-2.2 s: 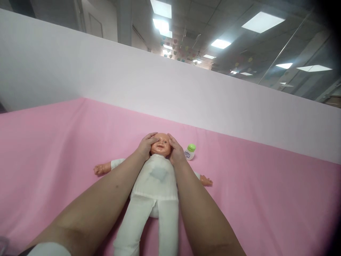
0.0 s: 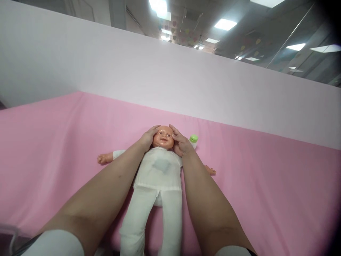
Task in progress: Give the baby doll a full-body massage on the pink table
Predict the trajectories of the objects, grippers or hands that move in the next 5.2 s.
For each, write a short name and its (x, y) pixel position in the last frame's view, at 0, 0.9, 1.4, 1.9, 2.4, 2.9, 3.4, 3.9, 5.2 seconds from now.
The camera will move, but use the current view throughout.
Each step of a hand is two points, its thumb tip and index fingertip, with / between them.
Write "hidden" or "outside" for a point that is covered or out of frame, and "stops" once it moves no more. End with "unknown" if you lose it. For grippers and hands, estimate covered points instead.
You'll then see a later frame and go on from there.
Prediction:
left hand: (160, 129)/(161, 126) (162, 131)/(163, 127) (165, 131)/(162, 127) (162, 130)/(162, 127) (165, 131)/(162, 128) (163, 129)/(162, 127) (158, 128)/(158, 127) (158, 140)/(154, 133) (160, 138)/(159, 135)
right hand: (171, 134)/(170, 125) (171, 131)/(169, 124) (166, 132)/(167, 124) (170, 131)/(168, 124) (168, 134)/(169, 126) (170, 129)/(169, 125) (171, 132)/(169, 132) (170, 144)/(171, 137) (174, 141)/(174, 136)

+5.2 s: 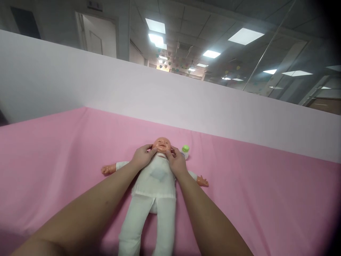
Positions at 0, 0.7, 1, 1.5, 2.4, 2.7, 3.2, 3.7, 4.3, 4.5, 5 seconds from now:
right hand: (168, 150)/(169, 146) (165, 150)/(169, 149) (172, 148)/(169, 151) (163, 152)/(169, 153) (164, 151)/(169, 153) (167, 150)/(167, 151) (169, 149)/(169, 152) (167, 150)/(169, 150) (165, 150)/(170, 150) (165, 151)/(170, 151) (172, 148)/(170, 153)

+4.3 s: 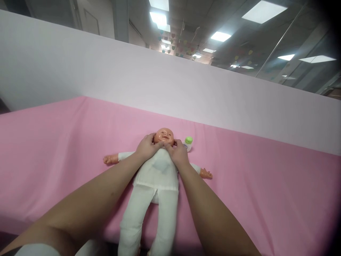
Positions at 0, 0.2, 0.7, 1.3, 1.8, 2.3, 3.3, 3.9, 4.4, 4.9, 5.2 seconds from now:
left hand: (163, 142)/(158, 135) (162, 141)/(159, 135) (155, 136)/(157, 135) (160, 140)/(157, 137) (164, 142)/(162, 135) unknown
right hand: (166, 142)/(171, 141) (166, 142)/(171, 142) (174, 139)/(171, 145) (167, 142)/(171, 144) (184, 141)/(181, 137) (188, 146)/(189, 135) (134, 179)/(139, 146) (130, 185)/(138, 147) (134, 176)/(139, 149) (138, 169)/(146, 141) (135, 174)/(139, 148)

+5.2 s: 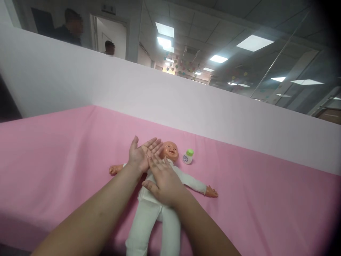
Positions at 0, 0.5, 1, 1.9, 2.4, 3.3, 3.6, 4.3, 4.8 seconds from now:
baby doll in white outfit: (161, 187) (161, 187) (163, 176) (162, 173) (163, 170) (162, 168) (161, 169) stops
left hand: (137, 135)/(156, 138) (153, 142)/(167, 147) (164, 149)/(167, 151) (160, 154)/(160, 156) (180, 196)/(188, 190) (159, 153)/(160, 157) (161, 153)/(161, 158) (177, 189)/(184, 184) (171, 164)/(171, 155)
right hand: (143, 182)/(147, 157) (151, 171)/(154, 152) (174, 162)/(169, 156) (171, 168)/(170, 157) (177, 160)/(178, 163) (162, 182)/(156, 174) (164, 174)/(160, 165) (181, 164)/(175, 159) (180, 163)/(175, 159)

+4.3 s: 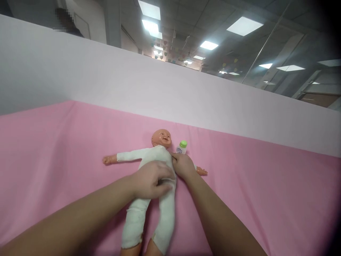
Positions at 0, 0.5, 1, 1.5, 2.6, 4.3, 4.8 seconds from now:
left hand: (170, 186)/(178, 181) (163, 160)/(163, 150) (154, 147)/(154, 154) (152, 144)/(153, 152) (153, 149)/(154, 151) (116, 151)/(110, 148) (122, 145)/(119, 142)
right hand: (174, 158)/(168, 153) (174, 158)/(167, 154) (150, 190)/(146, 172) (166, 160)/(164, 150) (171, 161)/(166, 153) (192, 168)/(196, 157) (200, 163)/(203, 151)

